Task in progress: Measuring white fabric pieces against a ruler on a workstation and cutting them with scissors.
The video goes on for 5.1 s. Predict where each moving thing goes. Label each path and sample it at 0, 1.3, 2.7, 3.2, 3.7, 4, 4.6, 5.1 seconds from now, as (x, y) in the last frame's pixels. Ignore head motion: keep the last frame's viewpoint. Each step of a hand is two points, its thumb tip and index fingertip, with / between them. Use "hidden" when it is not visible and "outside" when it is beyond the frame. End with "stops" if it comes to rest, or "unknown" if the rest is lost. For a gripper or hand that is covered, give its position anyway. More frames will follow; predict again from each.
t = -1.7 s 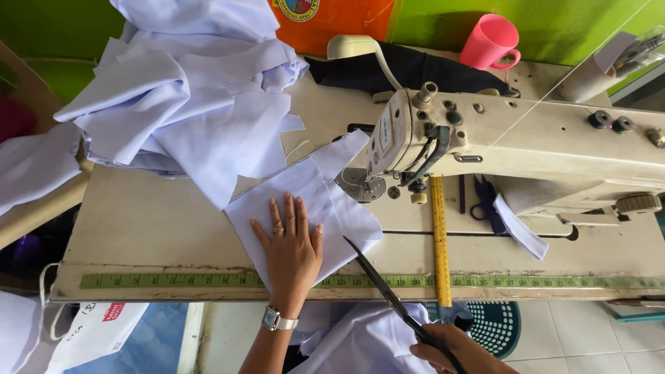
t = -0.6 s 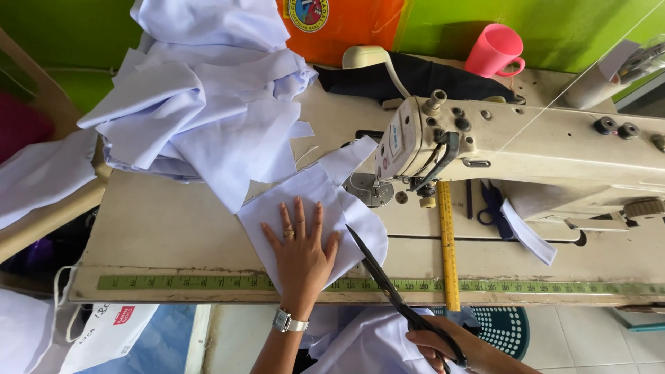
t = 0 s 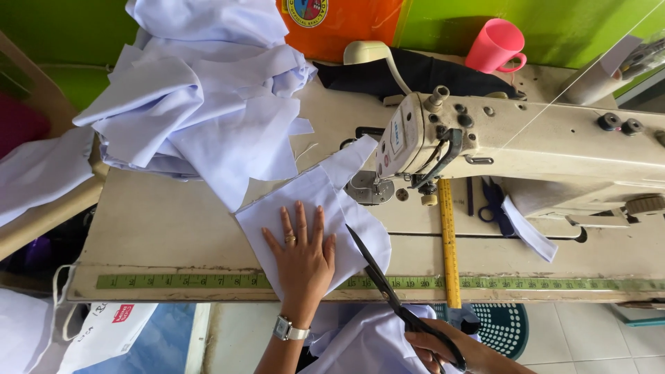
large black tailor scissors: (395, 299) (386, 291) (365, 275) (353, 266) (347, 257) (345, 254) (337, 240) (375, 272)
left hand: (335, 237)/(319, 207) (333, 239)/(313, 210) (331, 238)/(307, 209) (331, 237)/(305, 208) (328, 237)/(304, 209) (329, 237)/(305, 209) (330, 237)/(306, 211) (334, 241)/(310, 213)
right hand: (404, 334)/(419, 348) (396, 328)/(411, 335) (376, 307)/(391, 314) (366, 294)/(383, 308) (357, 286)/(379, 298) (358, 283)/(376, 295) (348, 268)/(370, 278) (380, 303)/(393, 316)

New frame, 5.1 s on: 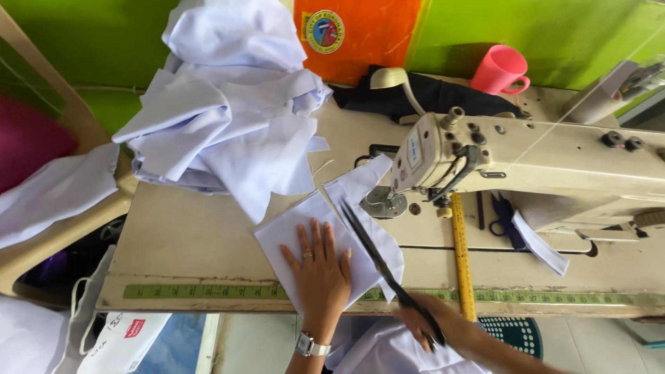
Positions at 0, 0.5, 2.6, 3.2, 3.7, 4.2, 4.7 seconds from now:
large black tailor scissors: (391, 278) (535, 268) (567, 244) stops
rectangular white fabric piece: (312, 247) (313, 248) (348, 268) (362, 290) (318, 245) (509, 260) (509, 260)
left hand: (349, 250)/(326, 224) (366, 245)/(350, 217) (355, 284)/(346, 279) (352, 293)/(342, 281) (295, 254)/(289, 244) (369, 222)/(362, 204) (318, 193)/(311, 170)
right hand: (394, 311)/(407, 324) (521, 313)/(536, 323) (457, 356)/(447, 355) (426, 280)/(418, 287) (403, 271)/(397, 242) (444, 329)/(436, 309) (521, 361)/(508, 350)

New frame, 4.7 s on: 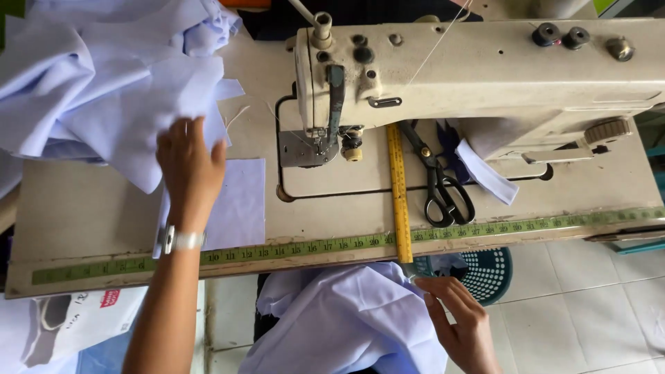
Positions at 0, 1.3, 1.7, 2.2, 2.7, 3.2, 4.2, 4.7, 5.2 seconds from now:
rectangular white fabric piece: (226, 205) (226, 205) (226, 205) (226, 205) (226, 205) (226, 205) (446, 189) (465, 197) (350, 247)
white garment with pocket welt: (343, 322) (343, 338) (253, 279) (268, 269) (320, 346) (322, 352) (332, 311) (336, 295) (312, 306)
left hand: (218, 139)/(198, 113) (273, 325)/(264, 311) (50, 199)/(60, 182) (248, 324)/(250, 300) outside/(259, 366) (206, 369)/(210, 359) unknown
right hand: (428, 293)/(418, 283) (337, 327)/(317, 277) (380, 228)/(380, 210) (315, 353)/(314, 316) (419, 335)/(403, 322) (419, 354)/(418, 325) (459, 166)/(473, 154) (478, 166)/(475, 173) (307, 262)/(311, 263)

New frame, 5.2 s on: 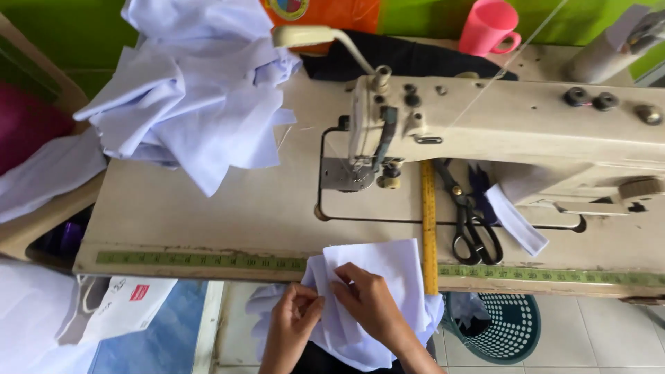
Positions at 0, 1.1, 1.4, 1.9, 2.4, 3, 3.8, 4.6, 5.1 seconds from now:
rectangular white fabric piece: (379, 275) (376, 286) (435, 264) (473, 185) stops
white garment with pocket welt: (338, 327) (341, 340) (351, 317) (348, 324) (349, 338) (302, 350) (323, 256) (343, 254) (334, 241)
left hand: (321, 301)/(315, 300) (328, 307)/(326, 282) (314, 303)/(311, 279) (312, 319)/(329, 309) (315, 343)/(310, 310) (125, 347)/(129, 333) (200, 196)/(201, 197) (331, 235)/(341, 212) (337, 168)/(347, 149)
right hand: (337, 284)/(340, 285) (326, 302)/(337, 302) (475, 238)/(468, 237) (383, 303)/(360, 268) outside outside/(510, 350) (451, 227)/(455, 199) (371, 231)/(369, 204) (387, 189)/(388, 188)

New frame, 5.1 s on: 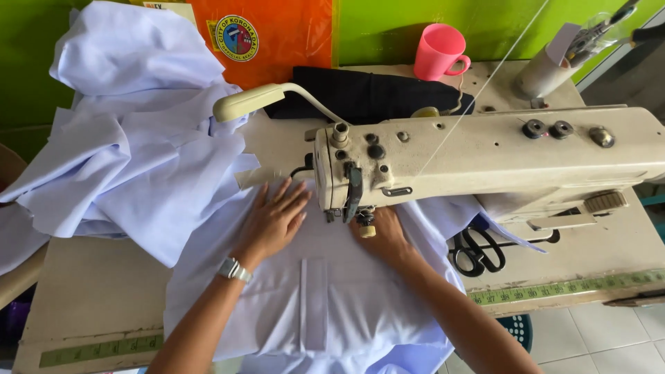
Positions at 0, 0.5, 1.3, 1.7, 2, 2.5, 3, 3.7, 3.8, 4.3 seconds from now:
white garment with pocket welt: (312, 291) (316, 257) (319, 291) (315, 290) (314, 288) (312, 289) (311, 294) (319, 289) (320, 289) (323, 284)
left hand: (304, 216)/(312, 195) (290, 185)/(300, 171) (275, 283)/(278, 258) (328, 316)/(318, 293) (301, 302)/(300, 279) (299, 324)/(302, 302) (288, 314)/(295, 302) (309, 305)/(303, 259) (307, 310)/(301, 266) (300, 321)/(304, 298)
right hand: (360, 224)/(361, 222) (357, 220)/(353, 208) (354, 279)/(342, 269) (325, 284)/(320, 259) (327, 282)/(319, 261) (308, 274)/(299, 254) (297, 302)/(298, 255) (322, 339)/(321, 307) (334, 358)/(332, 325) (366, 354)/(357, 317)

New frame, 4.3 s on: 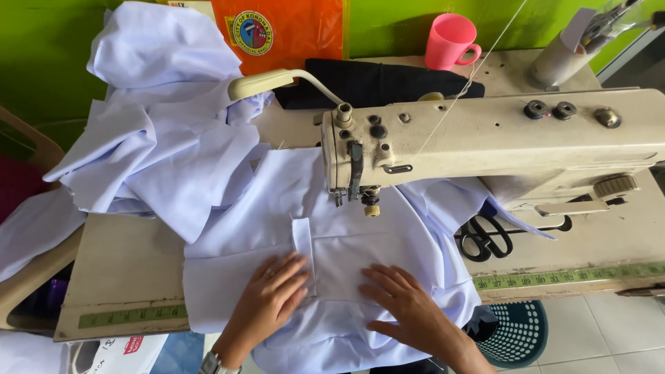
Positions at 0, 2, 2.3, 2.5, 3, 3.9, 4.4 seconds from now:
white garment with pocket welt: (327, 260) (322, 260) (323, 263) (321, 262) (321, 263) (314, 264) (317, 267)
narrow white fabric strip: (521, 223) (521, 223) (521, 223) (521, 223) (521, 223) (519, 223) (530, 249)
left hand: (305, 292)/(309, 272) (299, 309)/(299, 277) (299, 309)/(302, 278) (297, 309)/(299, 278) (299, 309)/(302, 278) (302, 281)/(302, 278) (300, 288)/(303, 275)

